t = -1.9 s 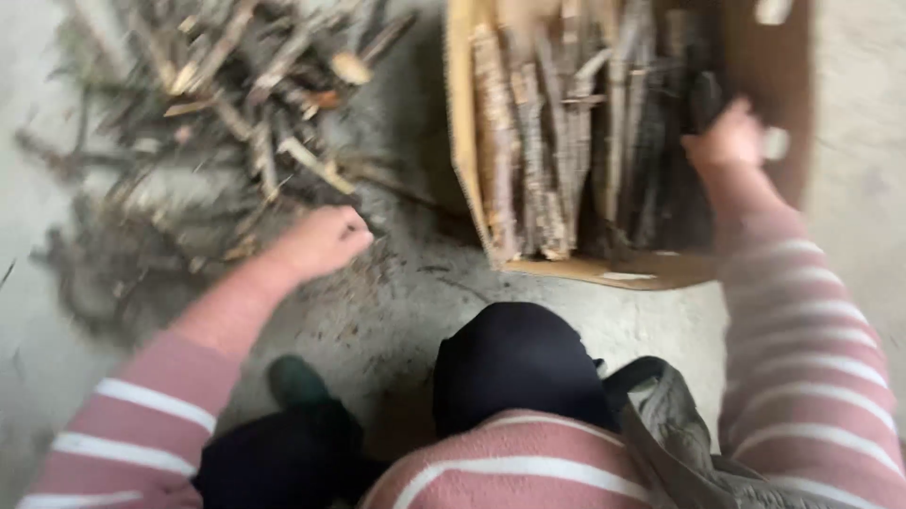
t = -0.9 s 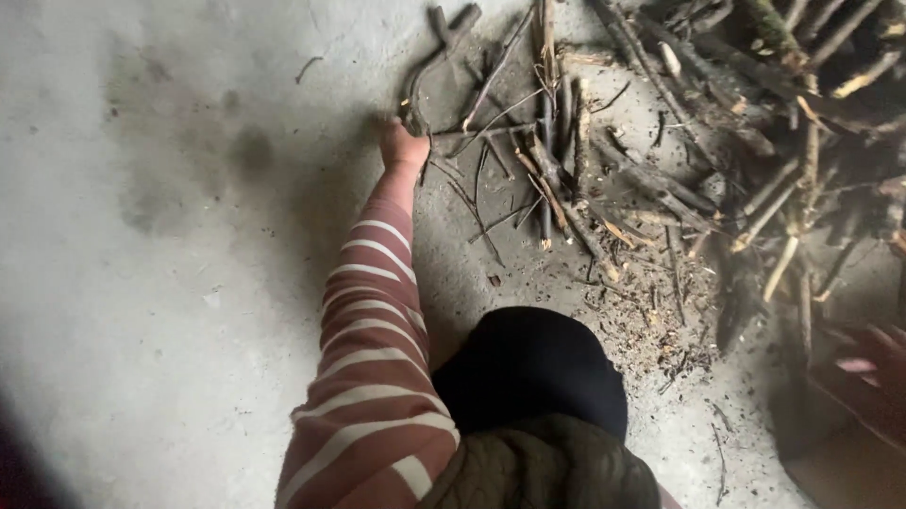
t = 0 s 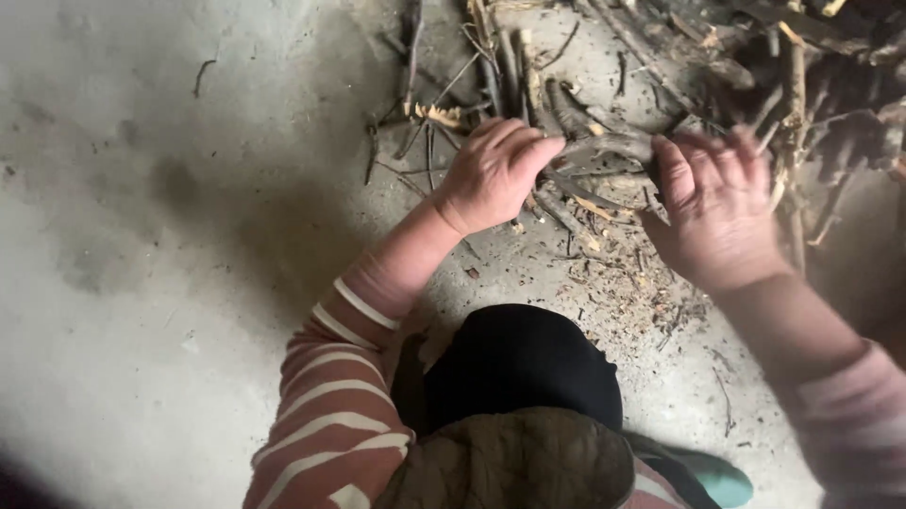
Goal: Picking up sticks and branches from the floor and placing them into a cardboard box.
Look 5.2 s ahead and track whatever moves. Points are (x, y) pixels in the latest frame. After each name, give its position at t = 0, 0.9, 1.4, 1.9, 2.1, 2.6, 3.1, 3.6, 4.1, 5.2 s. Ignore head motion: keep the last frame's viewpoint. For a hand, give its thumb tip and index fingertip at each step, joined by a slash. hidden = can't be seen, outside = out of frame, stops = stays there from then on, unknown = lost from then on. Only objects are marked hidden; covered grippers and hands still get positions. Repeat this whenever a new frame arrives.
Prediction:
curved forked branch: (602, 146) (749, 180) (746, 198) (798, 199) outside outside hidden hidden hidden hidden
thin branch with side twigs: (413, 59) (430, 82) (448, 115) (752, 171) outside outside hidden hidden hidden hidden
left hand: (549, 150)/(557, 141) (411, 102)/(410, 96) (429, 158)/(425, 129) (710, 193)/(706, 171) (876, 267)/(841, 252) outside outside outside outside/(895, 112) outside
right hand: (640, 214)/(657, 131) (690, 262)/(716, 247) (669, 271)/(699, 251) (678, 234)/(723, 186) (774, 270)/(812, 247) outside outside outside outside outside

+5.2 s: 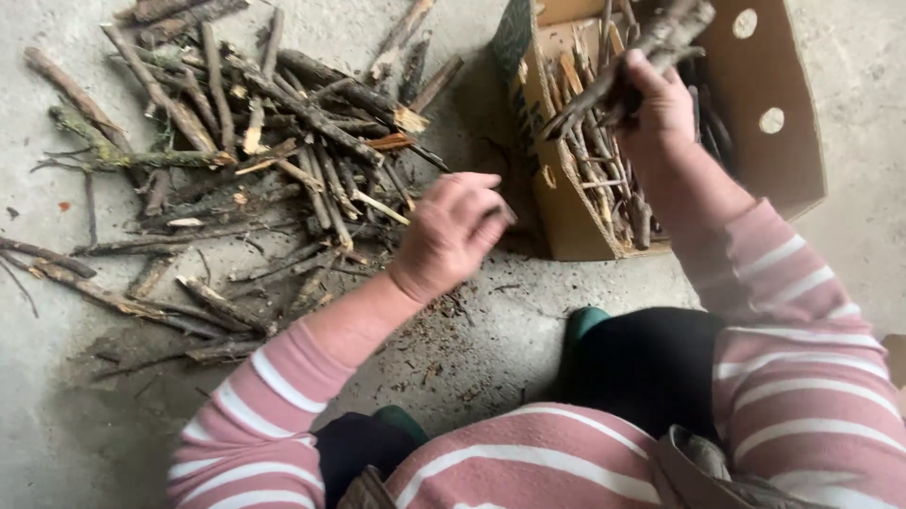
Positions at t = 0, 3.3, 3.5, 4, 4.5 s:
thick dark stick: (427, 240) (427, 240) (410, 231) (485, 212) (433, 81)
left hand: (505, 214)/(495, 204) (374, 191)/(375, 189) (396, 223)/(398, 210) (458, 204)/(443, 185) (406, 79)/(414, 56)
right hand: (629, 56)/(635, 55) (556, 20)/(528, 20) (456, 146)/(453, 139) (431, 172)/(438, 214) (436, 139)/(414, 84)

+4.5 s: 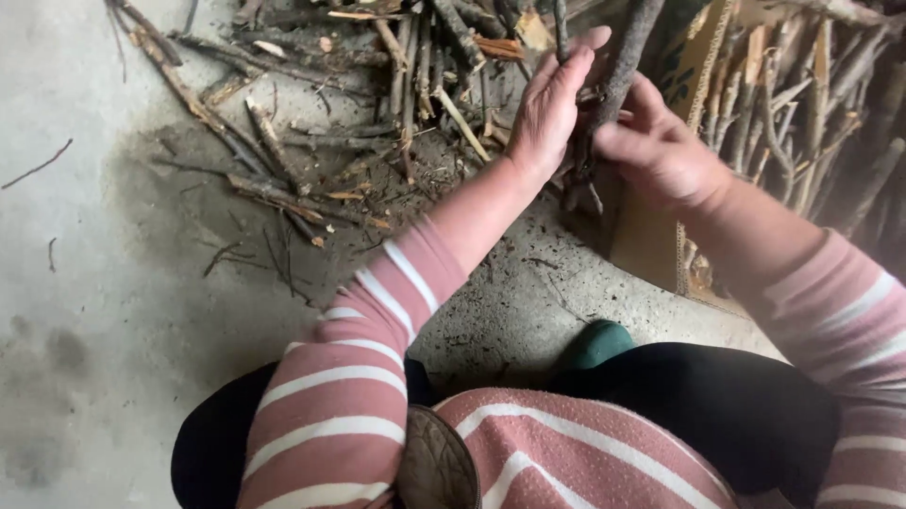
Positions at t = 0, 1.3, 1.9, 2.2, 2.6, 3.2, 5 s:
thick dark stick: (620, 78) (765, 110) (592, 84) (656, 84) (754, 80) (905, 186) hidden
long smooth tan stick: hidden hidden (474, 70) (579, 73) (684, 64) (849, 195) hidden
straight pale brown stick: hidden hidden (381, 37) (459, 25) (547, 12) (618, 52) hidden
left hand: (584, 56)/(602, 34) outside/(427, 6) outside outside (571, 61)/(563, 75) (606, 120)/(596, 128) (458, 120)/(393, 63)
right hand: (596, 142)/(594, 67) (778, 66)/(778, 40) (575, 179)/(573, 137) (624, 155)/(628, 115) (695, 119)/(731, 70) (843, 216)/(886, 208) (760, 92)/(756, 132)

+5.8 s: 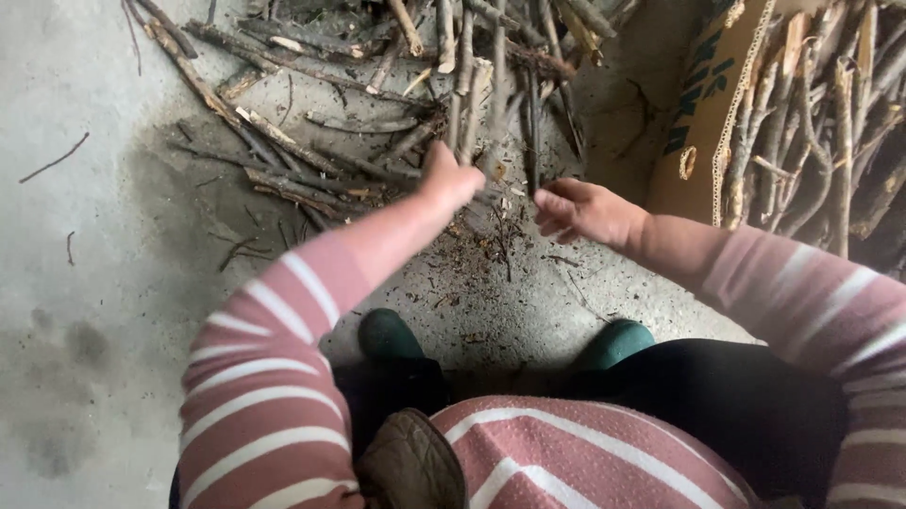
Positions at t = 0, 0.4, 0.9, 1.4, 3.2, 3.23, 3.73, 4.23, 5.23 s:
pale knotted stick: (464, 99) (577, 96) (641, 106) (659, 97) hidden hidden hidden hidden hidden
straight grey-brown stick: (498, 78) (498, 78) (513, 70) (632, 96) hidden hidden hidden hidden hidden
long grey stick with dark tip: (248, 163) (248, 163) (248, 163) (248, 163) (248, 163) (248, 163) (248, 163) (245, 177) (435, 111)
left hand: (484, 195)/(465, 161) (593, 236)/(580, 203) (532, 135)/(520, 132) (547, 200)/(548, 186) unknown
right hand: (531, 198)/(536, 197) (534, 155)/(541, 154) (598, 155)/(611, 152) (605, 146)/(627, 126) unknown

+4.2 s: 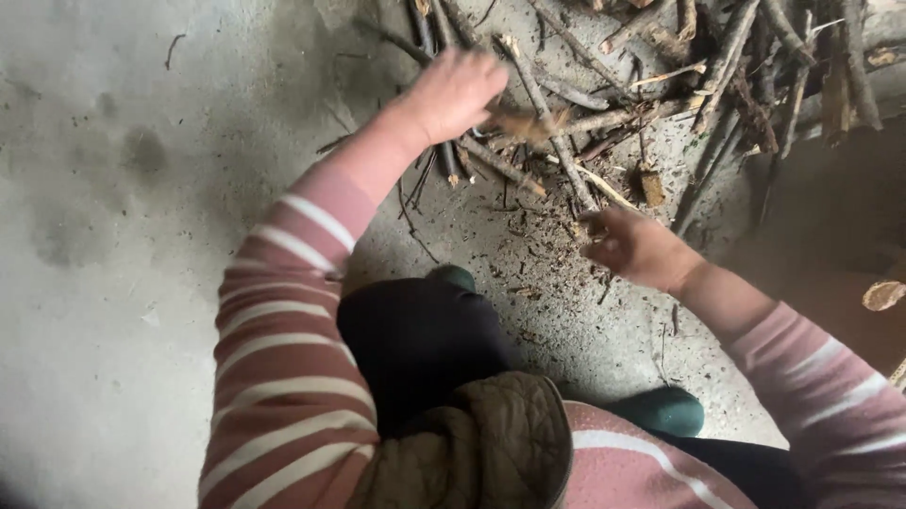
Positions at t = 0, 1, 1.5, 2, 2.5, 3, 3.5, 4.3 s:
long grey stick with dark tip: (422, 59) (675, 101) (615, 123) (668, 86) outside hidden hidden hidden
pale rough-barked stick: (549, 124) (549, 124) (542, 144) (676, 131) outside hidden hidden hidden
smooth blue-grey stick: (422, 28) (422, 28) (422, 28) hidden hidden hidden (414, 59) (428, 75)
left hand: (486, 109)/(494, 84) (503, 35)/outside (522, 138)/(536, 130) (675, 137)/(689, 111) (631, 189)/(673, 166) (518, 133)/(514, 112) (417, 112)/(421, 105) (454, 129)/(439, 121)
right hand: (583, 253)/(573, 225) (670, 158)/(658, 142) (613, 189)/(631, 182) (667, 198)/(692, 171) outside (863, 338)/(892, 322) (704, 201)/(699, 186) (549, 211)/(554, 202)

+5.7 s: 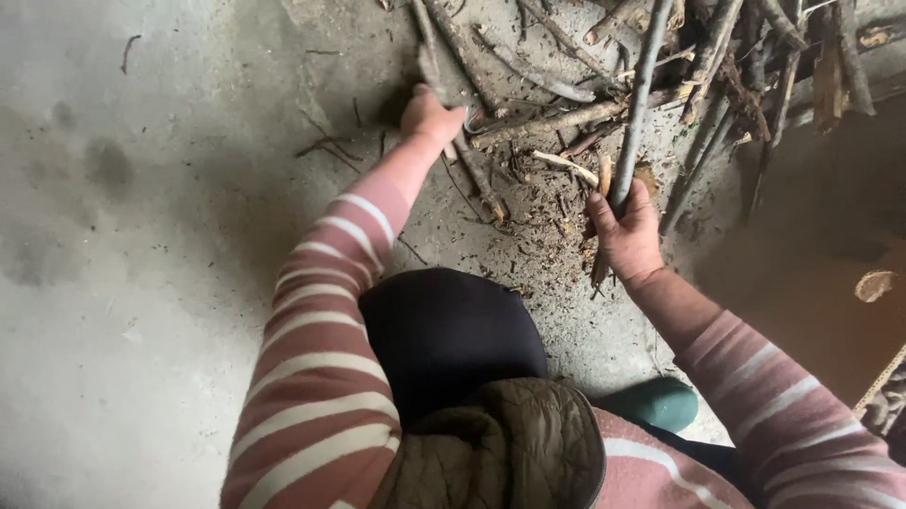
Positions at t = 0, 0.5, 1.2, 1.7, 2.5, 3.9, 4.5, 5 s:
smooth blue-grey stick: (638, 106) (641, 109) (641, 110) (748, 106) outside hidden hidden hidden
stick with orange broken tip: (464, 153) (428, 116) (467, 79) (567, 61) outside hidden hidden hidden
short brown stick: (464, 59) (464, 59) (492, 63) (671, 61) outside hidden hidden hidden
thin peeled cream stick: (573, 167) (573, 167) (573, 167) (573, 167) (573, 167) (640, 209) (717, 254) (809, 167)
rough brown branch: (566, 120) (566, 120) (566, 120) (566, 120) (566, 120) (566, 120) (566, 120) (644, 150)
left hand: (460, 113)/(444, 106) (417, 46)/(419, 62) (496, 40)/(451, 30) (607, 42)/outside outside (644, 184)/(643, 186) (727, 248)/(718, 258) (637, 172)/(616, 156)
right hand: (591, 201)/(604, 187) (596, 210)/(609, 203) (594, 213)/(607, 202) (659, 183)/(696, 154) outside outside (715, 274)/(724, 260) (795, 241)/(814, 225)

